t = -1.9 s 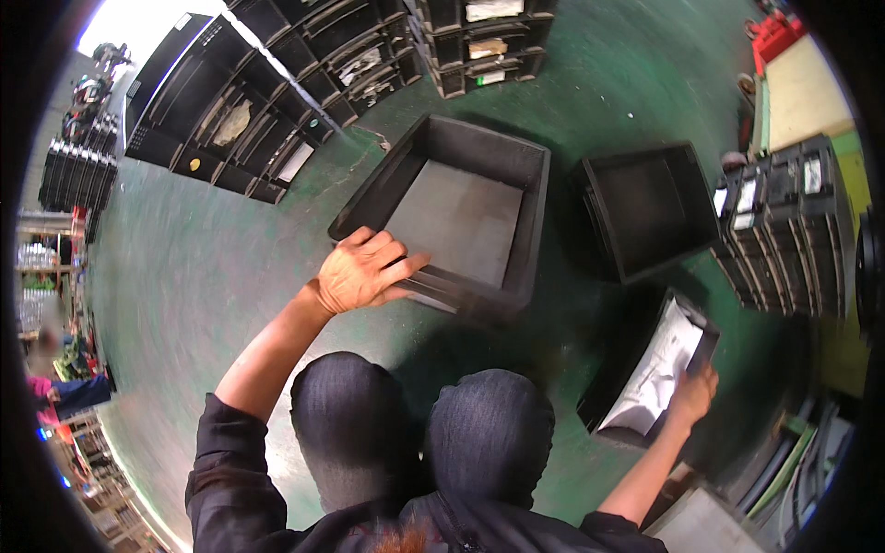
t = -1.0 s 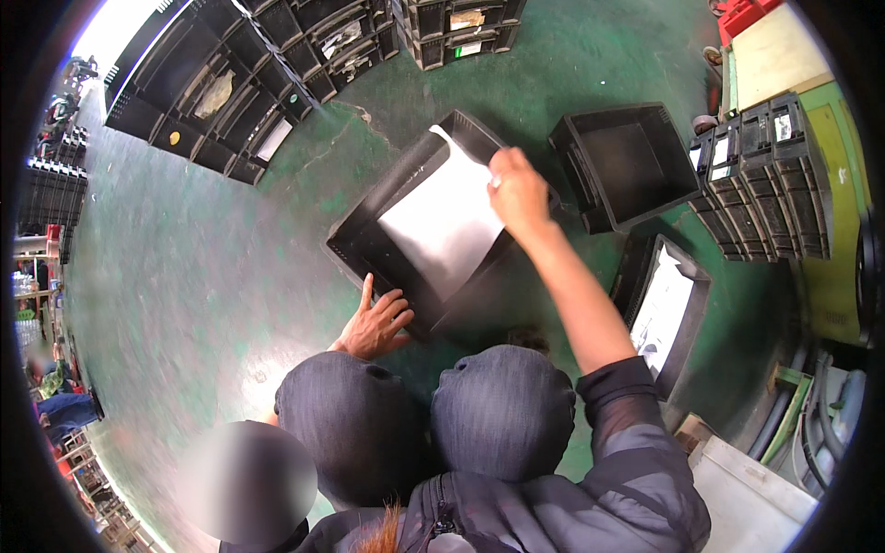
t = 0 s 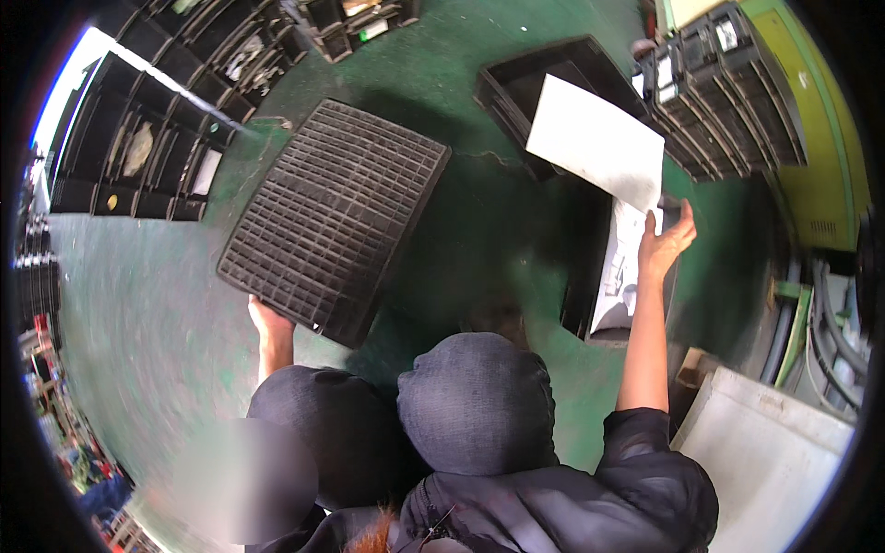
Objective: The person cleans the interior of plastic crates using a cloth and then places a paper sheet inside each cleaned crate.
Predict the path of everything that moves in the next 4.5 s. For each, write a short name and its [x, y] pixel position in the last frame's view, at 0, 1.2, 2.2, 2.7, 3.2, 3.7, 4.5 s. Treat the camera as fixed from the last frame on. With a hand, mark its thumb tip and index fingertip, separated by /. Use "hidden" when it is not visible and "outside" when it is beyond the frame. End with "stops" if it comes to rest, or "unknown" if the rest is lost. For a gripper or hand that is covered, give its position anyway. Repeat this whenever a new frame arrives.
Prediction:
black plastic crate with white label: [333, 218] [289, 187] [347, 209] [368, 196] [364, 193] [366, 200] [368, 192]
gray cleaning cloth: [501, 326] [501, 326] [447, 63] [315, 192] [410, 127] [384, 235] [371, 181]
left hand: [254, 280]/[269, 261] [206, 264]/[219, 245] [291, 281]/[260, 256] [284, 215]/[249, 190] [285, 212]/[256, 183] [285, 212]/[254, 186] [277, 192]/[264, 180]
right hand: [650, 213]/[683, 203] [525, 339]/[530, 334] outside [323, 231]/[312, 213] [418, 147]/[422, 138] [397, 251]/[399, 250] [400, 202]/[385, 185]

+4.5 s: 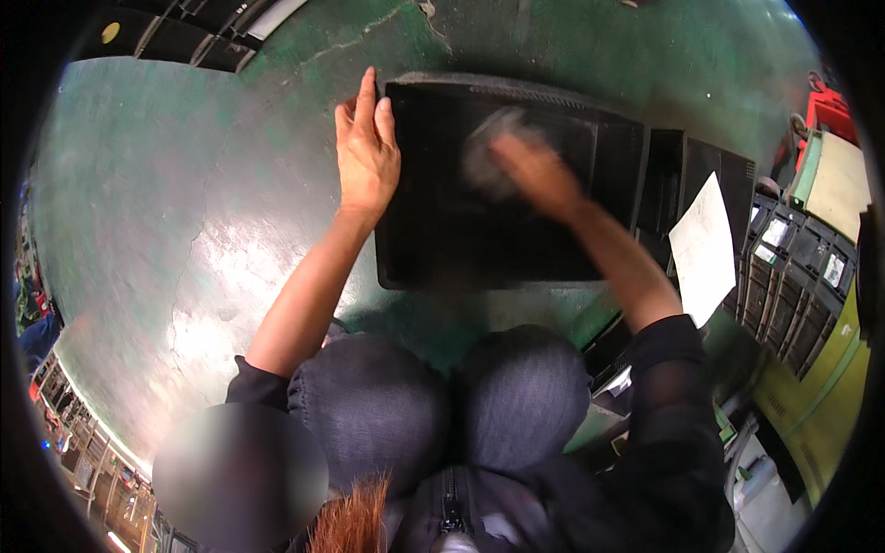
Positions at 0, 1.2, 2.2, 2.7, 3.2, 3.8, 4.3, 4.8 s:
black plastic crate with white label: [509, 182] [513, 182] [516, 179] [510, 182] [511, 176] [519, 171] [525, 179] [496, 140]
gray cleaning cloth: [498, 149] [561, 206] [378, 86] [628, 135] [539, 270] [391, 222] [552, 334] [543, 388]
left hand: [383, 104]/[367, 73] [398, 121]/[376, 78] [402, 161]/[376, 120] [394, 157]/[371, 114] [399, 155]/[374, 110] [339, 139]/[384, 117] [451, 288]/[452, 245] [300, 168]/[327, 147]
right hand: [505, 181]/[497, 150] [538, 232]/[543, 212] [426, 91]/[421, 72] [636, 160]/[632, 124] [498, 294]/[500, 257] [393, 204]/[385, 190] [550, 351]/[543, 327] [619, 332]/[633, 322]

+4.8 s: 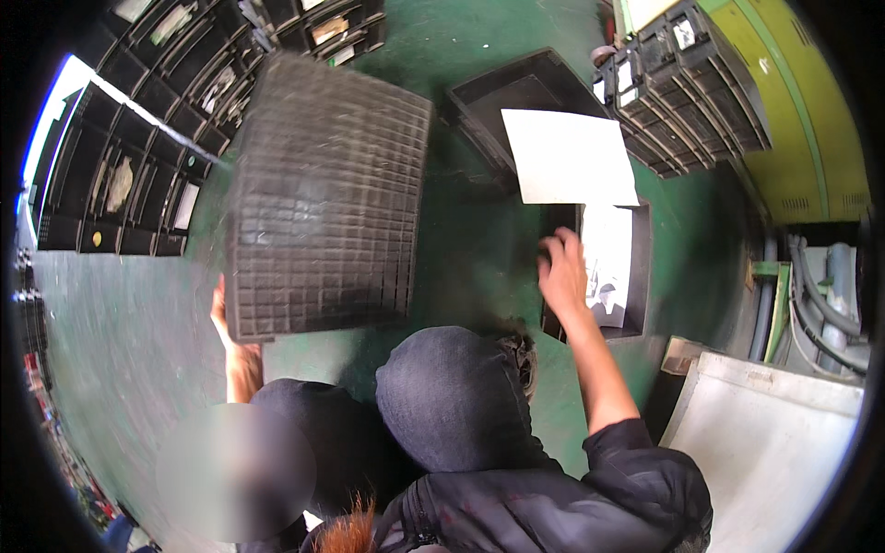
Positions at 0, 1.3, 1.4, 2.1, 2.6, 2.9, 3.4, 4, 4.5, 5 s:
black plastic crate with white label: [329, 200] [345, 212] [362, 217] [355, 231] [339, 234] [319, 266] [309, 251] [285, 240] [51, 221] hidden
white paper sheet with dark oval marks: [570, 158] [570, 158] [570, 158] [606, 98] [538, 74] [378, 213] [345, 234] [325, 239] [98, 184] hidden
left hand: [226, 279]/[239, 264] [277, 295]/[270, 305] [313, 315]/[305, 319] [329, 344]/[321, 337] [324, 342]/[316, 326] [271, 332]/[257, 308] [285, 317]/[249, 301] [260, 316]/[235, 281] unknown
right hand: [540, 265]/[543, 248] [610, 312]/[608, 315] [610, 306]/[610, 309] [662, 117]/[654, 118] [559, 92]/[559, 85] [311, 165]/[315, 156] [307, 215]/[294, 199] [353, 258]/[342, 213] [264, 320]/[152, 286] unknown

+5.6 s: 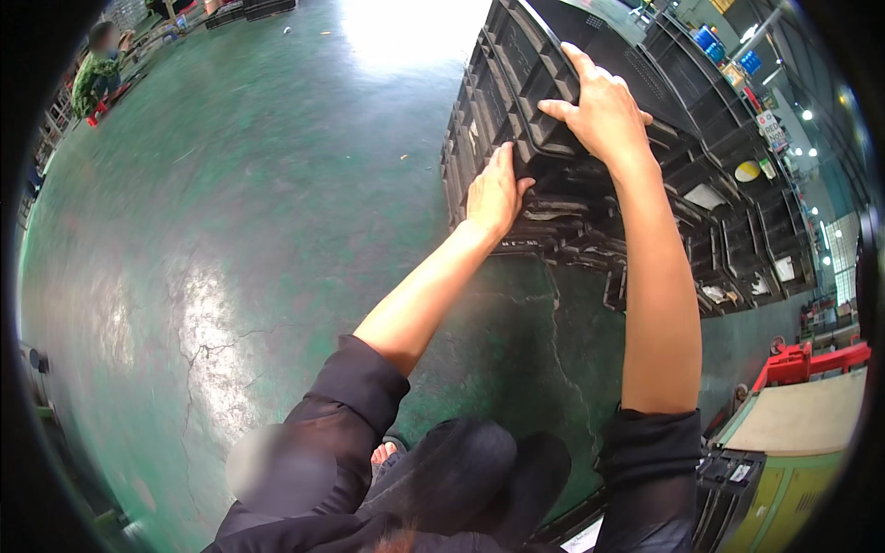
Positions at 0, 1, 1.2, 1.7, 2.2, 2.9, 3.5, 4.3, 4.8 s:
plain black plastic crate: hidden [626, 440] [586, 426] [582, 386] [524, 380] [595, 395] [568, 432] [559, 429] [555, 431]
gray cleaning cloth: [538, 546] [538, 546] [538, 546] [541, 548] [676, 501] [706, 520] [614, 448] [597, 426] [553, 412]
left hand: [531, 179]/[505, 141] [471, 374]/[475, 358] [516, 435]/[537, 417] [545, 334]/[552, 336] [454, 345]/[467, 349] [569, 356]/[558, 364] [514, 430]/[526, 416] [539, 379]/[535, 365] [542, 380]/[536, 364]
right hand: [548, 102]/[571, 44] [569, 449]/[585, 434] [548, 487]/[559, 475] [533, 536]/[533, 535] [673, 537]/[675, 534] [740, 532]/[735, 527] [640, 447]/[649, 438] [569, 448]/[581, 437] [530, 426]/[529, 418]

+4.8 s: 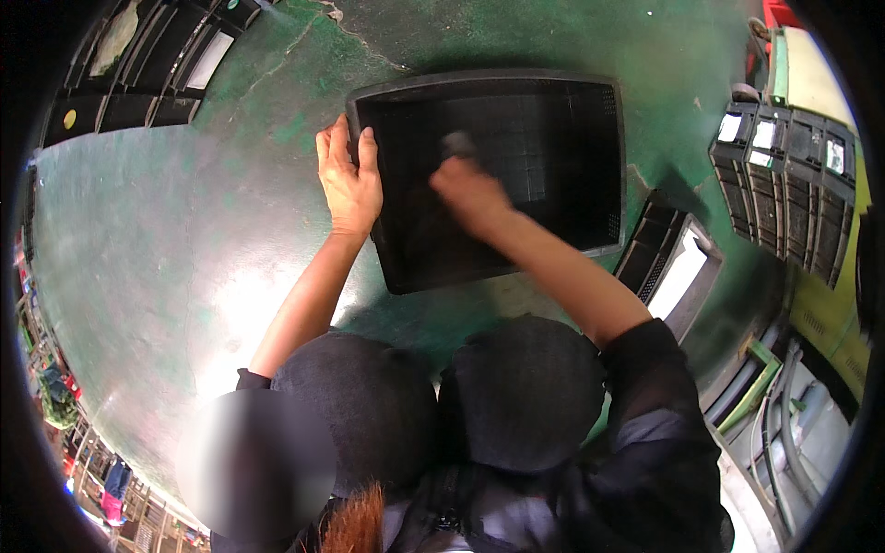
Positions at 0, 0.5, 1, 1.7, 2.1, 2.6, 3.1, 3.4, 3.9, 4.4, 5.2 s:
plain black plastic crate: [487, 180] [499, 177] [500, 172] [505, 177] [507, 183] [507, 174] [506, 175] [517, 183] [509, 179] [562, 191] [422, 133]
gray cleaning cloth: [459, 152] [407, 130] [615, 102] [617, 118] [605, 258] [379, 241] [475, 128] [580, 168] [441, 151] [552, 367] [577, 354]
plain wrinkled white paper sheet: [678, 276] [678, 276] [678, 276] [678, 276] [678, 276] [678, 276] [678, 276] [678, 276] [678, 276] [678, 276] [712, 341]
left hand: [373, 129]/[352, 114] [376, 128]/[356, 114] [396, 160]/[357, 115] [388, 168]/[361, 109] [394, 166]/[371, 102] [320, 126]/[386, 113] [462, 278]/[432, 252] [466, 277]/[431, 261] [455, 272]/[421, 249] [471, 187]/[427, 177] [293, 176]/[325, 163]
right hand: [463, 187]/[452, 176] [407, 170]/[402, 151] [605, 97]/[604, 75] [600, 99]/[594, 74] [582, 261]/[585, 244] [375, 218]/[375, 210] [510, 147]/[502, 122] [572, 199]/[577, 189] [447, 175]/[456, 157] [544, 372]/[544, 359] [650, 273]/[654, 273]

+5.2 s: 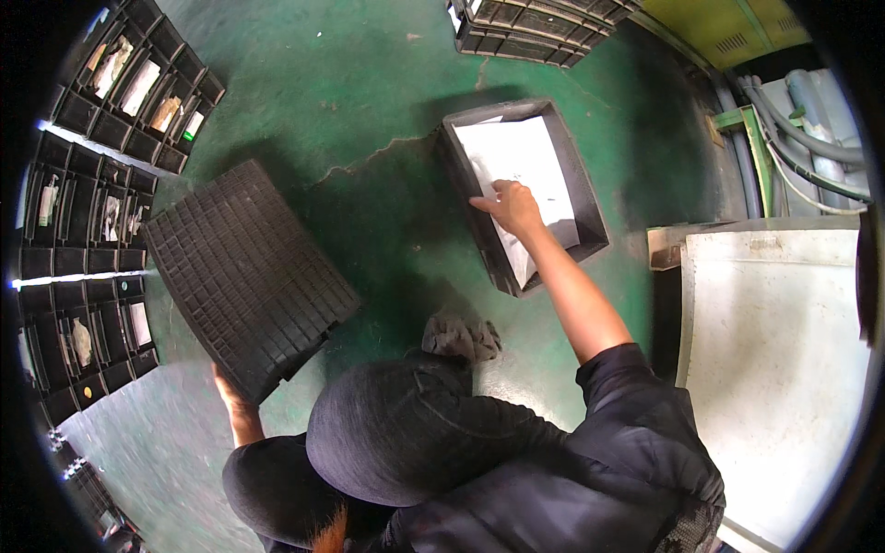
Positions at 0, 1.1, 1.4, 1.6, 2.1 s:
plain black plastic crate: [249, 276] [301, 264] [311, 257] [296, 267] [300, 273]
plain wrinkled white paper sheet: [523, 180] [581, 165] [606, 165] [406, 93] [243, 293]
left hand: [212, 354]/[228, 334] [296, 360]/[283, 351] [302, 360]/[291, 346] [295, 366]/[286, 350] [253, 348]/[231, 318]
right hand: [481, 191]/[501, 183] [634, 132]/[633, 136] [636, 128]/[646, 124] [449, 154]/[441, 137] [244, 205]/[238, 202]

